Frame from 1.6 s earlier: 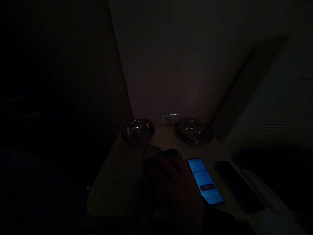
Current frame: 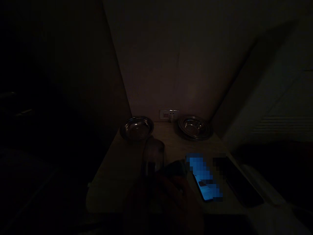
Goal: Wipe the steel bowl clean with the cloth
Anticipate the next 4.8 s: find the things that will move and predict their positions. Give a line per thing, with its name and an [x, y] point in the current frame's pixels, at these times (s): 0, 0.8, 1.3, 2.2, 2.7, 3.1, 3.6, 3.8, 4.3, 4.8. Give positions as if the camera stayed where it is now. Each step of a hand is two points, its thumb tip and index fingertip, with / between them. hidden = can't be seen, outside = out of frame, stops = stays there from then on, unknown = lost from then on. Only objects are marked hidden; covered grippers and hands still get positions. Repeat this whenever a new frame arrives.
steel bowl: [154, 166] [152, 168] [159, 168] [162, 171] [158, 166] [161, 165] [163, 170] [163, 167] [161, 172] [161, 173]
dark blue-green cloth: [172, 170] [172, 167] [172, 155] [169, 145] [174, 170] [178, 172] [168, 160] [177, 175] [164, 150] [162, 148]
left hand: [146, 182]/[146, 172] [146, 183]/[146, 173] [155, 189]/[155, 178] [157, 186]/[156, 175] [154, 193]/[154, 177] [156, 186]/[156, 173] [159, 193]/[159, 179] [156, 191]/[157, 178] [155, 190]/[155, 178] [156, 194]/[156, 181]
right hand: [161, 197]/[152, 183] [167, 183]/[155, 170] [169, 176]/[156, 164] [168, 165]/[157, 153] [162, 190]/[154, 177] [169, 198]/[157, 182] [172, 176]/[164, 160] [168, 186]/[158, 176] [164, 171]/[157, 158] [166, 163]/[159, 151]

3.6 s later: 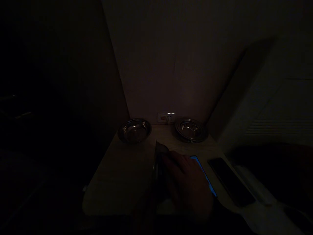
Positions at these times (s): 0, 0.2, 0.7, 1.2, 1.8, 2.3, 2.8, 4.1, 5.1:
steel bowl: [159, 170] [160, 167] [158, 172] [157, 172] [159, 171] [156, 173] hidden [147, 170] [149, 173]
dark blue-green cloth: [164, 159] [172, 174] [161, 150] [159, 149] [163, 159] [160, 155] [168, 170] [165, 169] [165, 162]
right hand: [168, 175]/[160, 159] [163, 184]/[154, 175] [160, 170]/[154, 158] [162, 162]/[156, 151] [167, 167]/[158, 155] [164, 167]/[157, 157] [154, 190]/[149, 181] [163, 180]/[152, 166] [168, 184]/[158, 170]

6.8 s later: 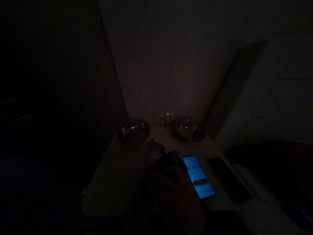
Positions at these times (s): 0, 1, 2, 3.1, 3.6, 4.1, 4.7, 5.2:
steel bowl: hidden [145, 172] [155, 172] [157, 167] [155, 171] [152, 168] [144, 168] [140, 170]
dark blue-green cloth: [169, 162] [162, 162] [163, 153] [173, 163] [166, 149] [166, 150] [162, 171] [160, 172]
right hand: [157, 175]/[147, 167] [163, 175]/[158, 161] [169, 172]/[156, 159] [167, 172]/[156, 164] [159, 165]/[151, 159] [155, 167]/[148, 161] [159, 200]/[152, 184] [156, 198]/[153, 182]

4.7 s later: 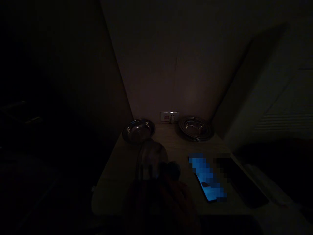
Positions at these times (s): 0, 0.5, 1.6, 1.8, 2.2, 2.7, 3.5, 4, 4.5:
steel bowl: [151, 168] [146, 170] [150, 172] [152, 170] [157, 170] [157, 169] [148, 168] [146, 166] [145, 169]
dark blue-green cloth: [169, 172] [167, 173] [166, 150] [173, 164] [171, 148] [173, 147] [170, 164] [165, 172] [168, 178]
left hand: [144, 181]/[145, 172] [136, 178]/[135, 171] [146, 182]/[145, 172] [149, 187]/[148, 177] [152, 188]/[152, 179] [151, 188]/[151, 179] [144, 184]/[143, 172] [138, 181]/[138, 170] [137, 183]/[138, 173]
right hand: [167, 202]/[159, 185] [164, 200]/[160, 183] [167, 173]/[156, 160] [168, 175]/[156, 164] [173, 169]/[161, 159] [172, 170]/[162, 160] [164, 187]/[153, 174] [161, 204]/[151, 189] [161, 209]/[152, 195]

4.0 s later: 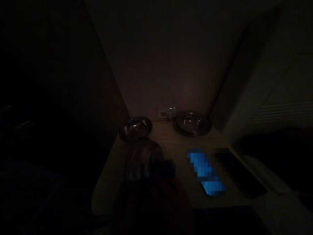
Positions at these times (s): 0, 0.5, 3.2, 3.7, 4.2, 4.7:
steel bowl: [143, 164] [143, 167] [154, 171] [155, 170] [149, 165] [158, 164]
dark blue-green cloth: [163, 169] [166, 175] [162, 141] [162, 150] [168, 165] [176, 165]
left hand: [135, 180]/[136, 169] [134, 182]/[136, 172] [154, 190]/[154, 177] [148, 188]/[149, 177] [146, 186]/[147, 174] [164, 179]/[162, 170]
right hand: [159, 201]/[149, 187] [160, 206]/[151, 193] [159, 163]/[147, 158] [170, 153]/[157, 145] [158, 197]/[150, 180] [180, 193]/[170, 175]

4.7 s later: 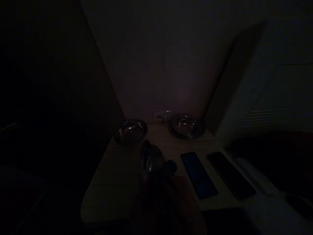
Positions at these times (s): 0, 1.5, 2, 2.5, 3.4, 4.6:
steel bowl: [151, 167] [152, 165] [151, 168] [150, 166] [149, 170] [136, 171]
dark blue-green cloth: [168, 168] [167, 166] [156, 156] [151, 159] [151, 149] [152, 165]
left hand: [156, 183]/[155, 173] [147, 181]/[148, 173] [148, 185]/[149, 175] [145, 185]/[146, 175] [145, 188]/[147, 178] [130, 181]/[134, 172]
right hand: [171, 197]/[162, 179] [164, 182]/[160, 165] [159, 172]/[151, 159] [151, 178]/[144, 166] [149, 170]/[144, 159] [151, 175]/[137, 164]

